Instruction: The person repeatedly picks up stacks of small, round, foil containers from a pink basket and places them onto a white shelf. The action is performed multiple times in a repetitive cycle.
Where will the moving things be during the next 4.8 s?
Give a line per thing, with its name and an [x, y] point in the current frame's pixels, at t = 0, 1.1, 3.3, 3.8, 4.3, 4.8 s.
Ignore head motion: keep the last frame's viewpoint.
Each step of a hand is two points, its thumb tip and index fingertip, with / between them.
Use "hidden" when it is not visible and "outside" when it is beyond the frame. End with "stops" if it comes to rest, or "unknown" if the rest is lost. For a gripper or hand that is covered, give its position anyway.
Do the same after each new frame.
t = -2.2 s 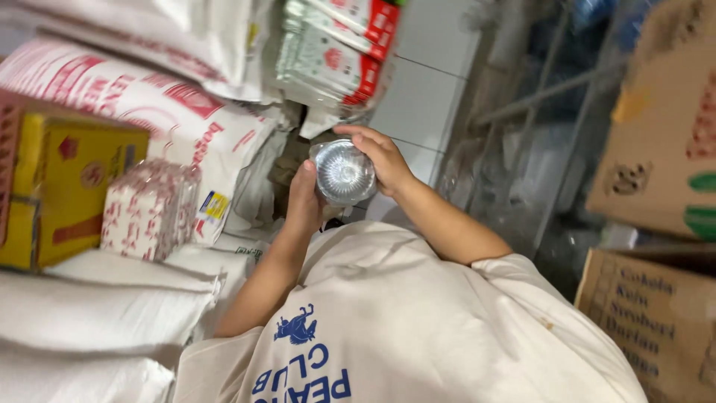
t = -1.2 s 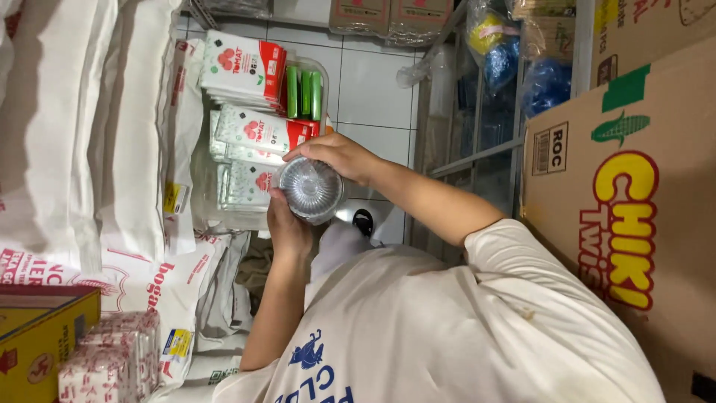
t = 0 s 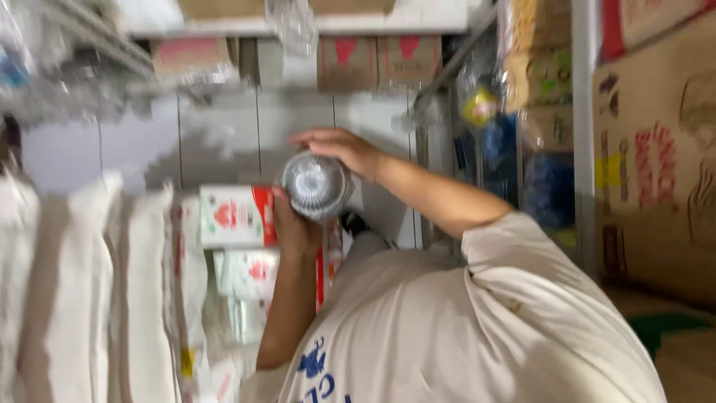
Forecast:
wrapped stack of round foil cups: [314, 185] outside outside outside outside outside
left hand: [273, 188]/[296, 168] outside outside outside outside outside
right hand: [313, 147]/[293, 144] outside unknown

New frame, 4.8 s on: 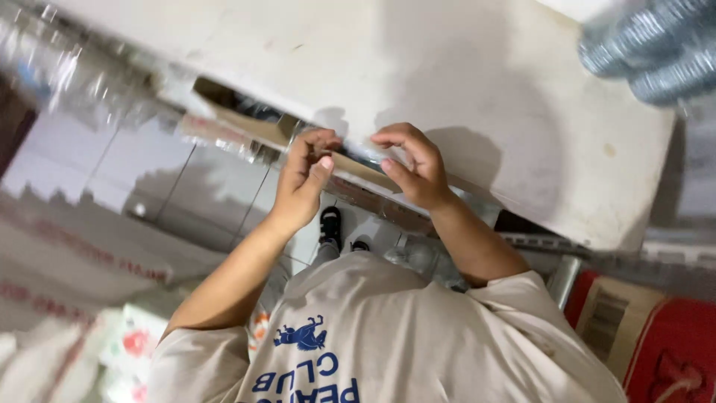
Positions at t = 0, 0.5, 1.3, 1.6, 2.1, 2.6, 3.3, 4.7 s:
left hand: [332, 160]/[333, 135] [246, 295]/[245, 279] outside outside outside outside outside outside
right hand: [388, 161]/[381, 139] [283, 244]/[268, 233] outside outside outside outside outside outside

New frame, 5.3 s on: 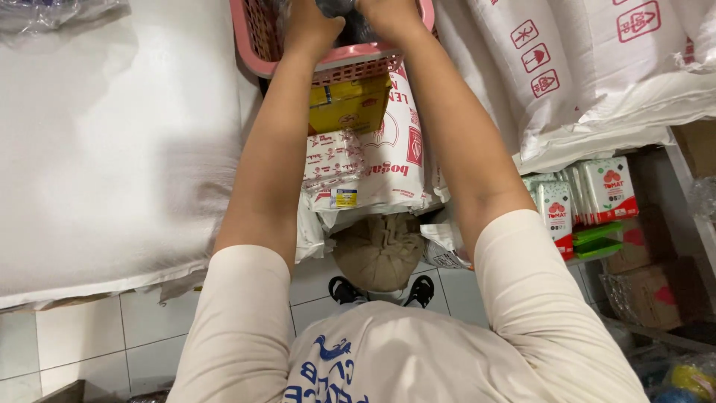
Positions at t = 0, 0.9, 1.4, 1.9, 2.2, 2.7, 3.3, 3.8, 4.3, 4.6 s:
wrapped stack of round foil cups: [338, 9] [403, 125] [433, 185] [482, 183] [474, 178] [444, 210] [418, 223] [440, 237] [502, 248] [531, 257]
left hand: [340, 20]/outside [418, 174]/[417, 121] [403, 157]/[420, 160] [398, 157]/[429, 151] [444, 158]/[457, 159] [419, 198]/[430, 189] [397, 214]/[411, 199] [427, 238]/[428, 213] [495, 250]/[491, 224] [533, 256]/[525, 237]
right hand: [360, 3]/[371, 4] [447, 134]/[399, 109] [477, 173]/[443, 163] [529, 164]/[486, 159] [516, 156]/[476, 154] [479, 178]/[452, 169] [436, 212]/[422, 188] [466, 212]/[448, 211] [533, 225]/[513, 217] [551, 235]/[537, 231]

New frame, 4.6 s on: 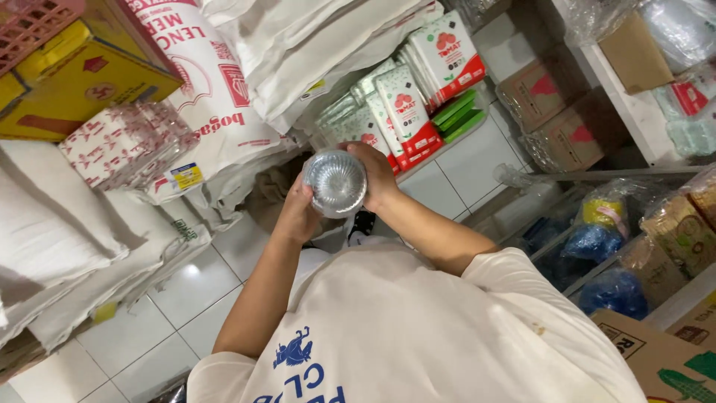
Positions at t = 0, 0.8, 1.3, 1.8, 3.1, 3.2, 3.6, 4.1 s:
wrapped stack of round foil cups: [335, 182] [326, 190] [337, 175] [438, 104] [611, 60] [647, 53] outside outside
left hand: [307, 189]/[325, 162] [285, 167]/[320, 162] [288, 158]/[315, 145] [405, 84]/[425, 79] [637, 17]/[620, 21] [684, 22]/[656, 14] outside outside
right hand: [354, 148]/[342, 148] [365, 164]/[341, 154] [377, 152]/[356, 141] [480, 85]/[459, 74] [629, 64]/[616, 54] [661, 60]/[648, 51] outside outside

